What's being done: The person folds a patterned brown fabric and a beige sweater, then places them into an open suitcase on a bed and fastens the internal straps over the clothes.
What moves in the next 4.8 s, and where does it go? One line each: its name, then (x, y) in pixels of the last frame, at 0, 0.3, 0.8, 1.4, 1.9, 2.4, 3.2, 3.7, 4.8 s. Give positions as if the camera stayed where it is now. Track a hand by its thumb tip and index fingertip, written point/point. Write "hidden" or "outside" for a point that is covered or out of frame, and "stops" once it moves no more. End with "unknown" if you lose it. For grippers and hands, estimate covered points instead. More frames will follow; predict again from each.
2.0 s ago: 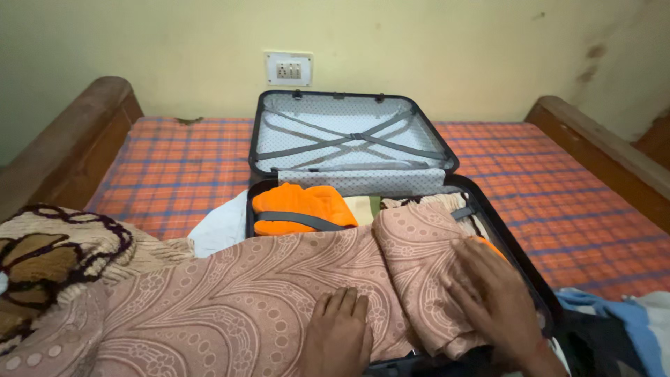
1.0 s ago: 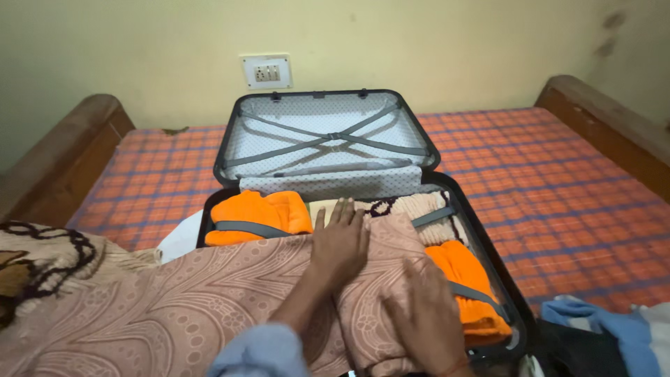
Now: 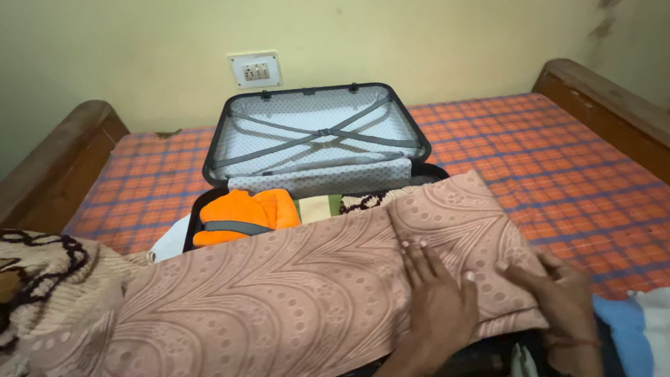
left hand: (469, 276)/(420, 247) (458, 279)/(428, 249) (331, 307)/(320, 266) (220, 316)/(208, 270) (268, 324)/(246, 272) (334, 307)/(328, 265) (311, 264)/(310, 230) (289, 368)/(288, 320) (343, 352)/(334, 328)
right hand: (503, 269)/(509, 250) (493, 257)/(504, 235) (424, 267)/(429, 239) (421, 270)/(433, 243) (343, 303)/(353, 255) (343, 306)/(349, 256) (338, 309)/(353, 257) (362, 333)/(359, 307) (412, 329)/(402, 310)

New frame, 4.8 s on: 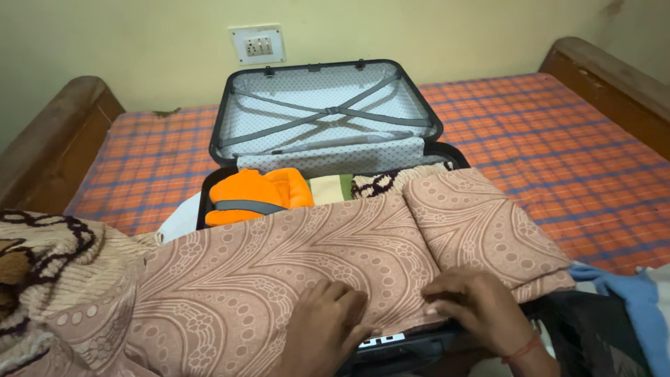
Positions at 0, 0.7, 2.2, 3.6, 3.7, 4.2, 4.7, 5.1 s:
pinkish-brown patterned fabric: (319, 272) (326, 267) (326, 267) (318, 267) (320, 268) (316, 264) (307, 269) (304, 270)
left hand: (371, 331)/(361, 308) (374, 300)/(376, 287) (367, 316)/(370, 306) (316, 315)/(321, 296) (309, 307)/(314, 293) (285, 333)/(275, 304) (260, 333)/(255, 297) (247, 320)/(248, 297)
right hand: (436, 308)/(427, 289) (436, 290)/(424, 274) (437, 297)/(437, 287) (440, 301)/(433, 280) (440, 298)/(435, 285) (439, 305)/(425, 283) (386, 319)/(373, 296) (366, 307)/(354, 285)

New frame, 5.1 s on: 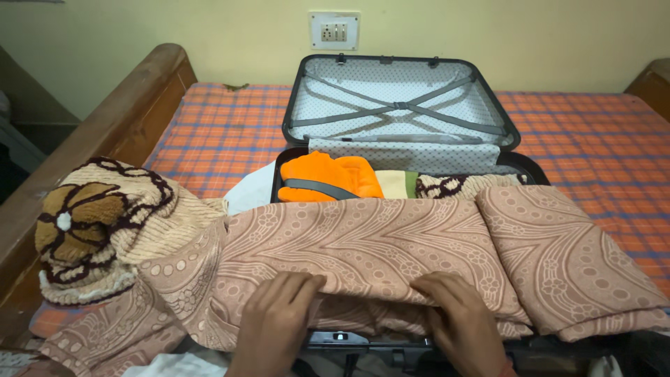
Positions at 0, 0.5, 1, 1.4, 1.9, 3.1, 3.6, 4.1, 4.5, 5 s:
left hand: (314, 298)/(318, 276) (298, 303)/(301, 269) (252, 306)/(266, 286) (283, 328)/(291, 293) (248, 328)/(272, 293) (357, 305)/(314, 244) (427, 264)/(400, 214) (446, 270)/(408, 227) (473, 283)/(445, 240) (474, 292)/(475, 247)
right hand: (427, 307)/(419, 283) (441, 306)/(429, 282) (449, 313)/(428, 294) (425, 322)/(417, 294) (445, 318)/(418, 291) (415, 324)/(415, 311) (419, 324)/(419, 322) (563, 274)/(570, 267) (604, 279)/(620, 278) (597, 277)/(650, 265)

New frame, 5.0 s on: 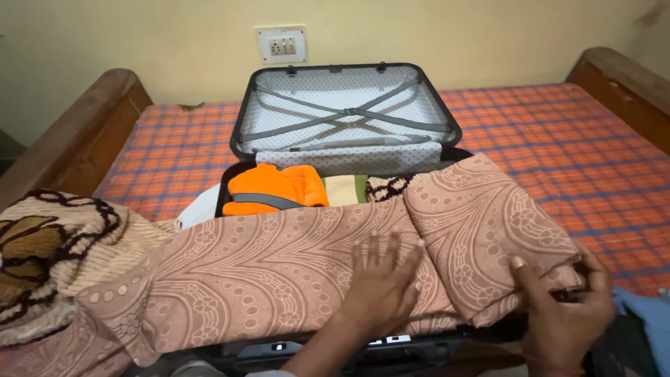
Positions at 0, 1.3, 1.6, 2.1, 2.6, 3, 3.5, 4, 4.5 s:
pinkish-brown patterned fabric: (325, 270) (283, 270) (296, 266) (332, 264) (341, 246) (331, 253) (343, 238) (343, 249) (326, 266)
left hand: (416, 287)/(416, 243) (354, 245)/(353, 240) (362, 239)/(374, 227) (417, 237)/(378, 214) (494, 212)/(481, 214) (451, 197)/(442, 201) (490, 241)/(475, 242) (450, 213)/(446, 186) (441, 241)/(432, 205)
right hand: (519, 261)/(564, 244) (425, 270)/(422, 262) (453, 268)/(449, 238) (495, 272)/(501, 250) (483, 262)/(487, 243) (497, 269)/(501, 267) (496, 265)/(503, 243) (475, 267)/(483, 239) (426, 300)/(445, 259)

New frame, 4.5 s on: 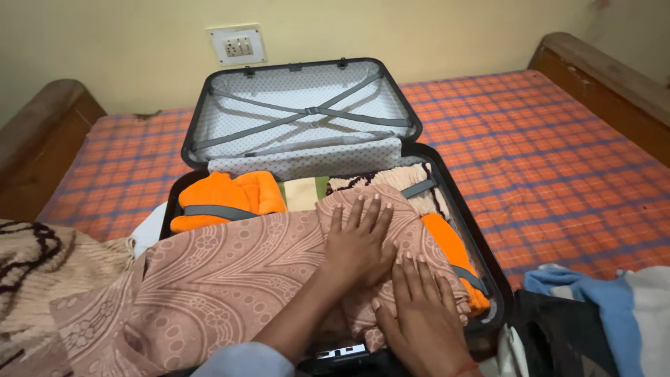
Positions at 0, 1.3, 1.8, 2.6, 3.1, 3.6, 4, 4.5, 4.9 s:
pinkish-brown patterned fabric: (277, 278) (285, 279) (323, 272) (323, 275) (292, 278) (254, 274) (169, 264) (155, 239) (149, 239)
left hand: (396, 241)/(387, 204) (382, 248)/(360, 208) (458, 248)/(435, 208) (263, 306)/(258, 272) (73, 276)/(84, 273) (73, 325)/(72, 310) (44, 278)/(17, 277) (33, 281)/(32, 276) (38, 279)/(46, 271)
right hand: (381, 304)/(400, 260) (435, 273)/(448, 239) (520, 271)/(545, 253) (383, 299)/(383, 271) (213, 296)/(220, 273) (182, 223)/(186, 227) (34, 136)/(41, 137) (32, 39)/(48, 64) (13, 57)/(39, 82)

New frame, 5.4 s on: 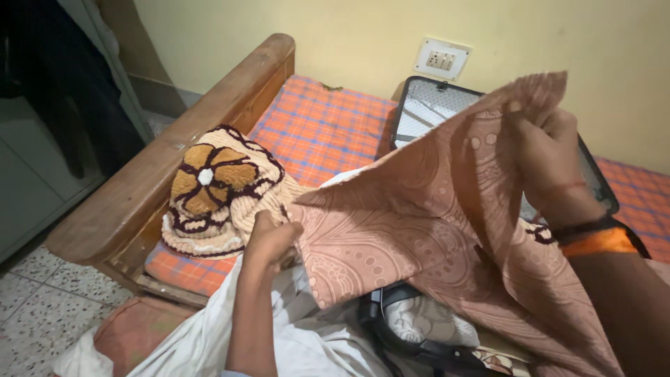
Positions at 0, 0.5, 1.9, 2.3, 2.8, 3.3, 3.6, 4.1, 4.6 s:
pinkish-brown patterned fabric: (471, 241) (468, 238) (449, 235) (465, 234) (477, 253) (485, 256) (480, 257) (492, 260) (505, 269)
left hand: (298, 226)/(280, 214) (300, 196)/(294, 200) (309, 186)/(308, 181) (303, 187)/(307, 183) (297, 185)/(305, 177) (300, 187)/(306, 179) (302, 189)/(306, 181) (308, 192)/(317, 185) (305, 208)/(299, 199)
right hand: (512, 109)/(505, 128) (364, 253)/(355, 217) (448, 228)/(439, 209) (473, 219)/(474, 190) (535, 228)/(537, 224) (562, 214)/(572, 211) (584, 290)/(588, 263) (631, 375)/(639, 340) (516, 239)/(518, 209)

